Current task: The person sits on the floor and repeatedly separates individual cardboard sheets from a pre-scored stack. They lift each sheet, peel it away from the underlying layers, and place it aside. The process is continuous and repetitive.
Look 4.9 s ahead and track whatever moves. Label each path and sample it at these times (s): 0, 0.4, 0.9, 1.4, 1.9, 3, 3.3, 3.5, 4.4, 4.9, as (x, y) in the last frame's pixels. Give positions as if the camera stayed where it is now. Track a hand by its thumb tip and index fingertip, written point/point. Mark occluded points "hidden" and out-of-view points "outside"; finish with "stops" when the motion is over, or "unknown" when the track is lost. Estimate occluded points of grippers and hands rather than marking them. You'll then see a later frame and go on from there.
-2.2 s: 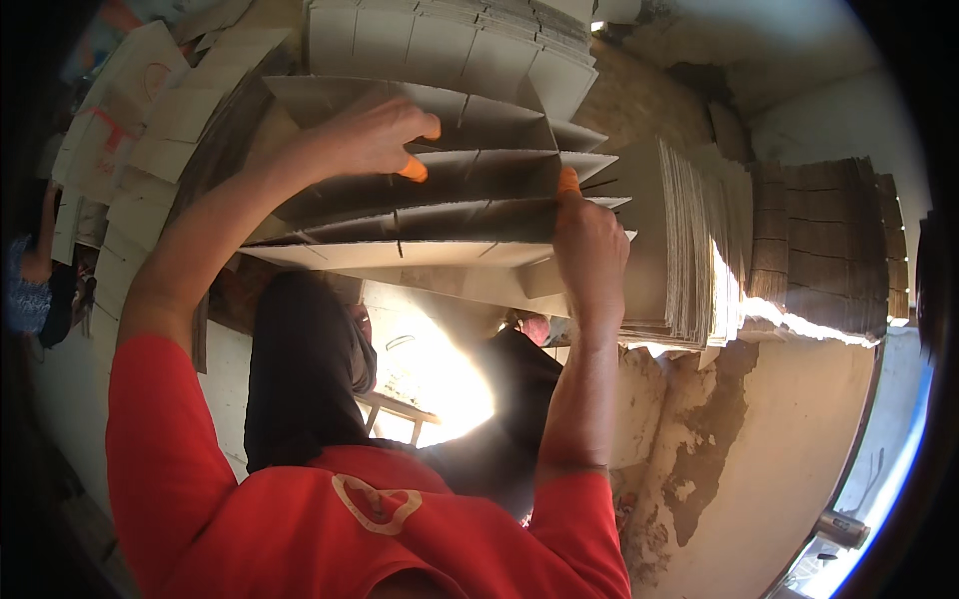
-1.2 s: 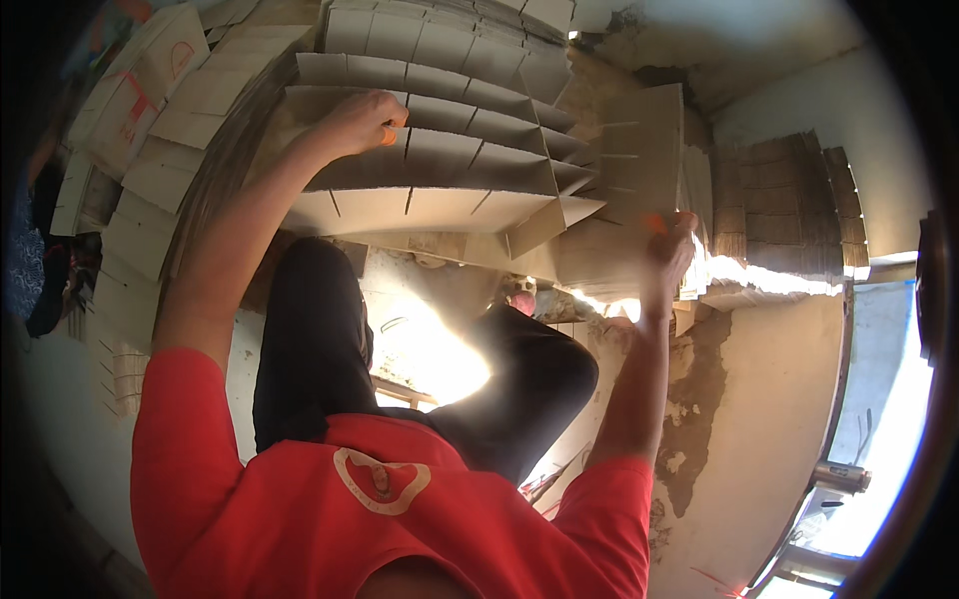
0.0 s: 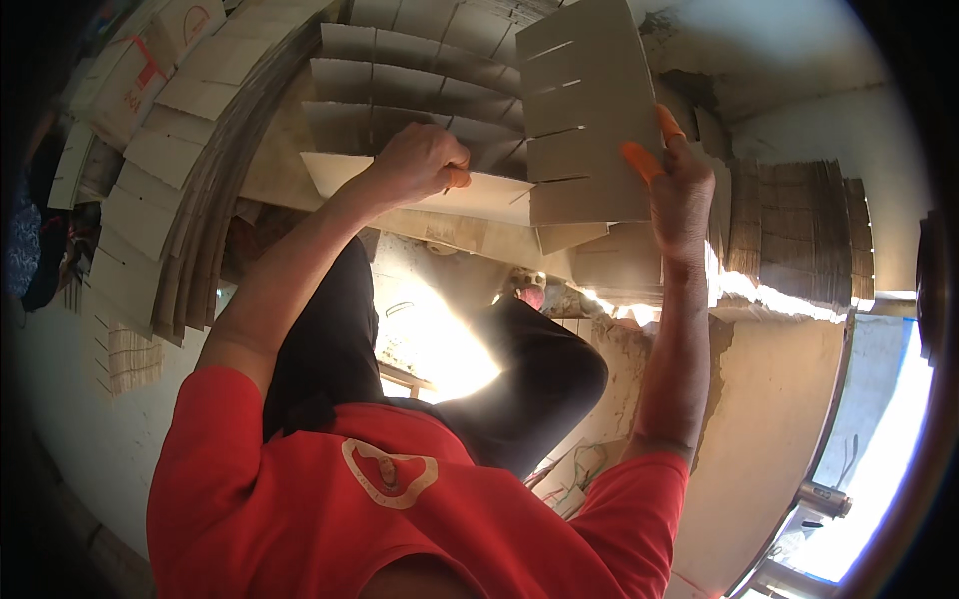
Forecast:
cardboard divider grid: (442, 123) (440, 114) (440, 110) (439, 109) (460, 123) (480, 139) (452, 127) (444, 120) (426, 115) (443, 125)
short slotted cardboard sheet: (587, 117) (568, 116) (550, 120) (535, 119) (513, 120) (525, 149) hidden hidden hidden hidden
short slotted cardboard sheet: hidden hidden hidden hidden (634, 231) (688, 169) (612, 110) (540, 90) (482, 92) (456, 103)
left hand: (460, 184)/(449, 177) (463, 178)/(456, 174) (467, 172)/(460, 168) (466, 167)/(459, 166) (474, 59)/(472, 42) (420, 148)/(417, 109) (416, 171)/(419, 149) (420, 168)/(423, 156) (424, 161)/(425, 152) (426, 156)/(430, 148)
right hand: (632, 151)/(654, 108) (615, 146)/(621, 103) (590, 132)/(591, 100) (567, 140)/(566, 110) (543, 168)/(534, 132) (690, 234)/(705, 232) (661, 157)/(705, 114) (604, 136)/(636, 77) (542, 122)/(555, 65) (492, 131)/(493, 72)

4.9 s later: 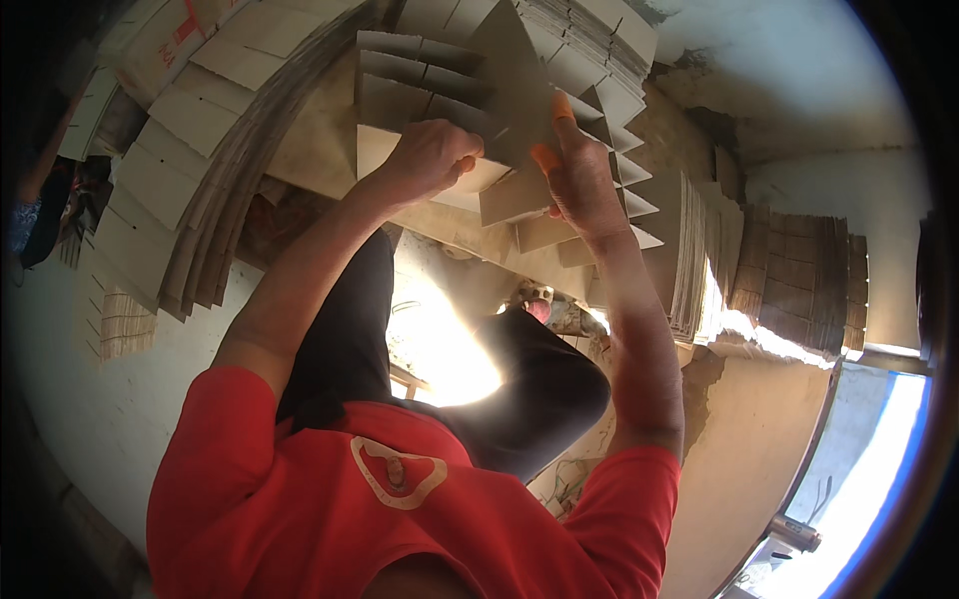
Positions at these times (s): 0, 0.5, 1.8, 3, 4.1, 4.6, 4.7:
cardboard divider grid: (487, 135) (494, 140) (513, 151) (487, 139) (418, 121) (496, 142) (494, 141)
short slotted cardboard sheet: (517, 120) (511, 124) (498, 144) hidden hidden hidden hidden
short slotted cardboard sheet: hidden hidden (655, 272) (633, 124) (479, 81) (431, 98) (429, 97)
left hand: (467, 163)/(471, 156) (470, 168)/(474, 160) (439, 56)/(466, 41) (393, 157)/(400, 123) (404, 158)/(409, 148) stops
right hand: (540, 151)/(548, 93) (536, 182)/(548, 132) (512, 201)/(515, 148) (684, 184)/(715, 162) (536, 99)/(556, 63) (464, 136)/(465, 82) (467, 137)/(470, 81)

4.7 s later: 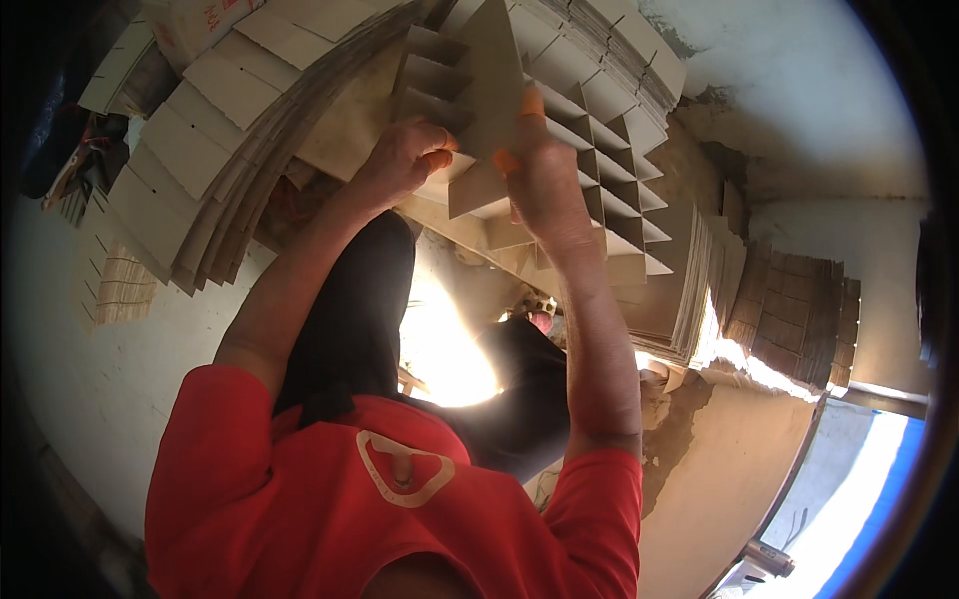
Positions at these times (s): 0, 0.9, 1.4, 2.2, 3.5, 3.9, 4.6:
cardboard divider grid: (532, 157) (525, 150) (532, 170) (573, 101) hidden hidden hidden
short slotted cardboard sheet: (487, 108) (469, 138) hidden hidden hidden hidden hidden
short slotted cardboard sheet: hidden (672, 273) (672, 273) (672, 273) (753, 235) (711, 178) (704, 176)
long slotted cardboard strip: hidden hidden hidden hidden (560, 83) (560, 83) (556, 130)
left hand: (449, 160)/(452, 150) (443, 174)/(462, 136) (492, 122)/(530, 103) (482, 103)/(522, 86) (536, 101)/(545, 75) (585, 87)/(609, 72) (573, 132)/(580, 137)
right hand: (512, 150)/(522, 98) (526, 147)/(567, 112) (554, 200)/(585, 176) (709, 265)/(744, 251) (734, 288)/(732, 288) (714, 235)/(717, 239) (694, 230)/(724, 227)

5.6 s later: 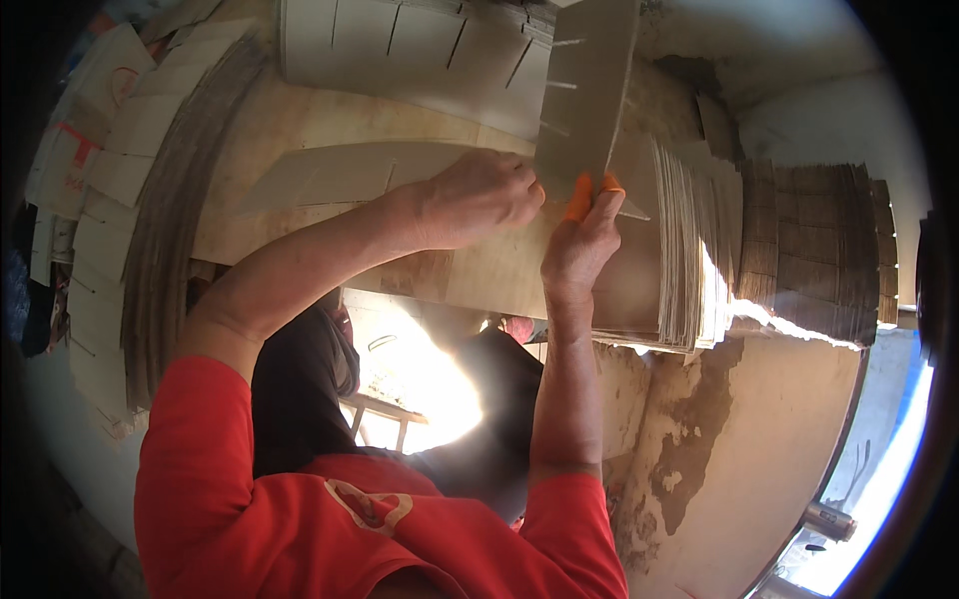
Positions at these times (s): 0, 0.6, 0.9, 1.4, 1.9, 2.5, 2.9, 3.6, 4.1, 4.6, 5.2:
short slotted cardboard sheet: (584, 97) (626, 81) (628, 83) (629, 81) (607, 83) (600, 86) (590, 100) (574, 107) (585, 104) (591, 88) (583, 100)
long slotted cardboard strip: (412, 172) (458, 196) (456, 195) (451, 203) (442, 213) (439, 222) (440, 220) (428, 218) (426, 217) (429, 236) (423, 234)
long slotted cardboard strip: (420, 52) (420, 52) (436, 63) (430, 60) (422, 76) (417, 92) (421, 121) (412, 152) (431, 172) (434, 169) (423, 180)
long slotted cardboard strip: hidden hidden hidden hidden hidden hidden (419, 46) (419, 46) (419, 46) (422, 56) (413, 80)
left hand: (507, 208)/(513, 199) (474, 46)/(487, 19) (473, 41)/(484, 30) (481, 43)/(490, 38) (463, 76)/(470, 77) (481, 94)/(483, 94) (499, 121)/(500, 122) (505, 163)/(502, 163) (489, 76)/(498, 35) (468, 36)/(484, 25) (485, 82)/(487, 83)
right hand: (584, 189)/(594, 174) (604, 201)/(625, 177) (608, 197)/(639, 171) (610, 195)/(649, 165) (605, 200)/(647, 165) (604, 209)/(649, 170) (597, 206)/(638, 162) (556, 210)/(593, 165) (564, 201)/(586, 182) (575, 200)/(595, 174) (569, 202)/(589, 171)

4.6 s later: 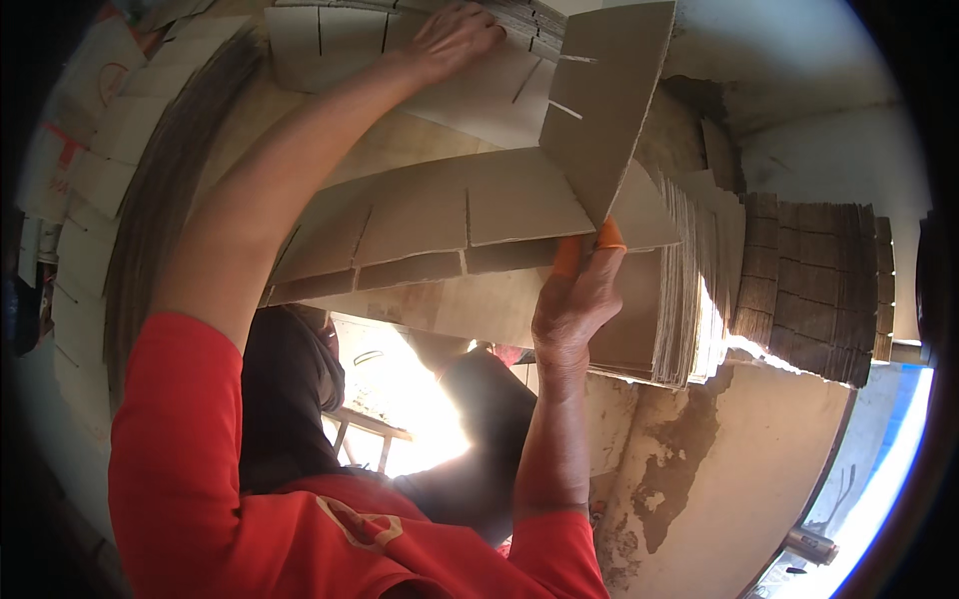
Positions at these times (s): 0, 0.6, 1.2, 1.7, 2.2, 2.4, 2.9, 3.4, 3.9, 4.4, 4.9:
short slotted cardboard sheet: (602, 112) (592, 124) (575, 127) (579, 143) (590, 131) (595, 130) (592, 125) (574, 138) (559, 155) (544, 189) (542, 222)
long slotted cardboard strip: (420, 270) (413, 266) (406, 285) (413, 271) (428, 288) (427, 291) (422, 293) (414, 278) (410, 283) (413, 293) (406, 292)
long slotted cardboard strip: (427, 210) (418, 214) (405, 229) (419, 223) (430, 246) (427, 250) (422, 252) (417, 234) (409, 242) (413, 266) (407, 253)
long slotted cardboard strip: (420, 67) (408, 97) (403, 125) (440, 172) (461, 183) (454, 184) (447, 188) (431, 188) (424, 200) (421, 226) (406, 210)
long slotted cardboard strip: hidden hidden (415, 47) (415, 47) (415, 47) (426, 58) (416, 64) (426, 92) (423, 115) (421, 146) (400, 167)
left hand: (470, 44)/(488, 34) (486, 97)/(488, 98) (474, 107)/(474, 107) (519, 140)/(510, 105) (473, 51)/(489, 34) (471, 48)/(487, 38) (486, 42)/(493, 38) (492, 70)/(495, 70) (480, 89)/(490, 84) (486, 127)/(488, 107) (349, 183)/(352, 167)
right hand: (577, 235)/(601, 209) (570, 235)/(594, 205) (563, 241)/(596, 208) (559, 254)/(591, 216) (569, 242)/(599, 212) (566, 253)/(605, 210) (567, 247)/(606, 211) (564, 243)/(596, 210) (568, 256)/(593, 211) (566, 279)/(573, 236) (569, 257)/(579, 236)

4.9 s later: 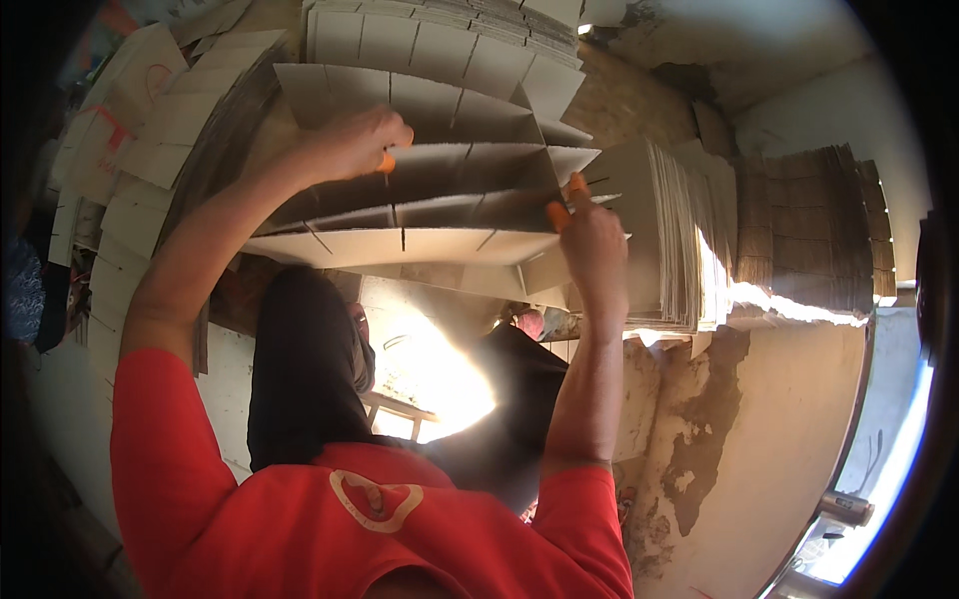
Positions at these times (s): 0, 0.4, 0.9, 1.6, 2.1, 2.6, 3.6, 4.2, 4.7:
short slotted cardboard sheet: (547, 187) (546, 190) (547, 185) (541, 271) (541, 268) (543, 257) (545, 180) (545, 180) hidden
long slotted cardboard strip: (435, 247) (440, 248) (426, 240) (391, 237) (381, 237) (387, 237) (404, 233) (404, 233) (385, 228)
long slotted cardboard strip: (435, 213) (444, 204) (435, 182) (406, 181) (412, 189) (373, 156) (389, 158) stops
long slotted cardboard strip: (435, 168) (448, 151) (432, 135) (411, 123) (402, 124) (368, 116) (384, 128) stops
long slotted cardboard strip: (435, 112) (440, 108) (412, 99) (376, 90) (365, 90) (352, 79) (382, 96) (382, 96) (371, 90)
short slotted cardboard sheet: (637, 225) (637, 225) (684, 179) (531, 132) (521, 135) (504, 127) (475, 181) (475, 181) (466, 252)
short slotted cardboard sheet: hidden hidden hidden hidden hidden hidden (622, 208) (634, 209) (505, 122)
left hand: (383, 160)/(385, 146) (400, 148)/(405, 130) (384, 165)/(398, 144) (376, 159)/(363, 148) (397, 176)/(411, 139) (426, 207)/(432, 201) (427, 216)/(435, 189) (366, 211)/(357, 173) (359, 208)/(360, 199)
right hand: (572, 208)/(579, 191) (647, 269)/(672, 252) (691, 254)/(701, 247) (597, 193)/(619, 145) (581, 184)/(598, 133) (558, 163)/(565, 103) (548, 209)/(577, 169) (665, 243)/(675, 256) (607, 153)/(637, 109)

